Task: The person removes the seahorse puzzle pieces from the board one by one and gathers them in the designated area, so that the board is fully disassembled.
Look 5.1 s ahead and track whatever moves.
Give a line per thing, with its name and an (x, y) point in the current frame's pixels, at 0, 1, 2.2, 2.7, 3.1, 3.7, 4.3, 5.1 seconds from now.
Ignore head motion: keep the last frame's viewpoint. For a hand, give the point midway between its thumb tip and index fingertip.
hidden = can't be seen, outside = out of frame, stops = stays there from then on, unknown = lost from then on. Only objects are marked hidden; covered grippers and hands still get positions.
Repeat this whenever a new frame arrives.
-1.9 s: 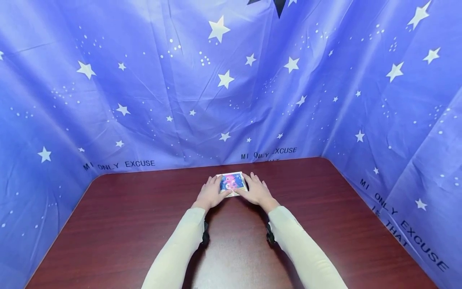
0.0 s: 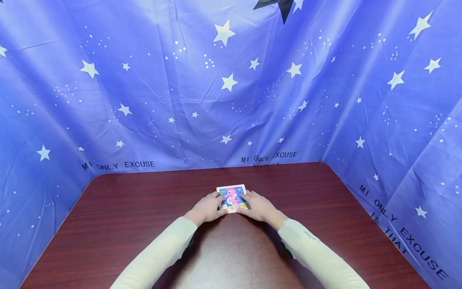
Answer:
white seahorse puzzle board: (232, 198) (236, 218) stops
blue corner puzzle piece: (239, 190) (243, 207) stops
pink seahorse head puzzle piece: (232, 192) (234, 209) stops
left hand: (229, 206) (231, 226) stops
right hand: (242, 203) (246, 224) (249, 210) stops

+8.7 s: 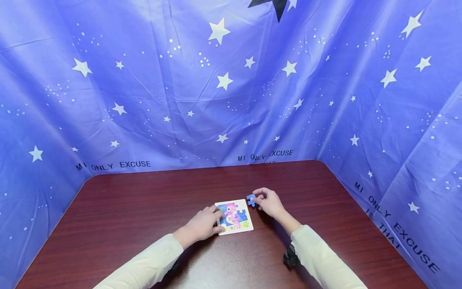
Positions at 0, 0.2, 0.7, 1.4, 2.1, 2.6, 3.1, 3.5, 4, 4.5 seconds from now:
blue corner puzzle piece: (251, 200) (255, 199) (263, 197) (273, 194) (281, 192) (284, 192) (288, 192) stops
right hand: (257, 198) (261, 197) (270, 195) (280, 192) (288, 190) (291, 190) (296, 189) stops

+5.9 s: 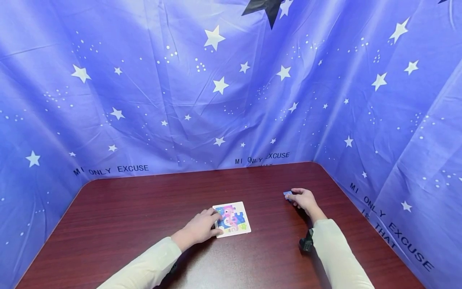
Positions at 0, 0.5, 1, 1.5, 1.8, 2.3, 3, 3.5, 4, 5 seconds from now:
right hand: (293, 195) (292, 197) (293, 197) (294, 196) (294, 196) (294, 196) (294, 196) (295, 195) (291, 193) (274, 196)

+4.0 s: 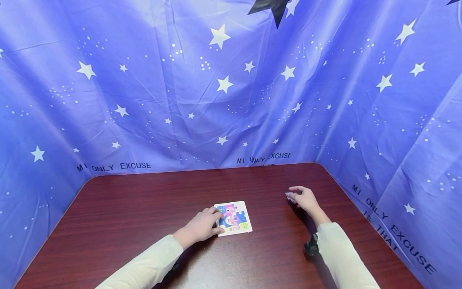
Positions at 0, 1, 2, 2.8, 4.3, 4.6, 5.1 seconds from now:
right hand: (293, 193) (276, 195) (263, 200) (252, 205) (239, 209) stops

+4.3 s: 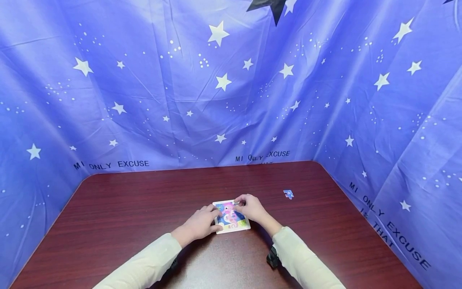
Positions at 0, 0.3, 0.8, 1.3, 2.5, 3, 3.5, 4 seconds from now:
pink seahorse head puzzle piece: (229, 207) (229, 207) (229, 207) (230, 206) (230, 205) (233, 204) (236, 203) (240, 203)
right hand: (237, 207) (236, 209) (236, 210) (236, 209) (237, 207) (239, 206) (242, 206) (247, 205)

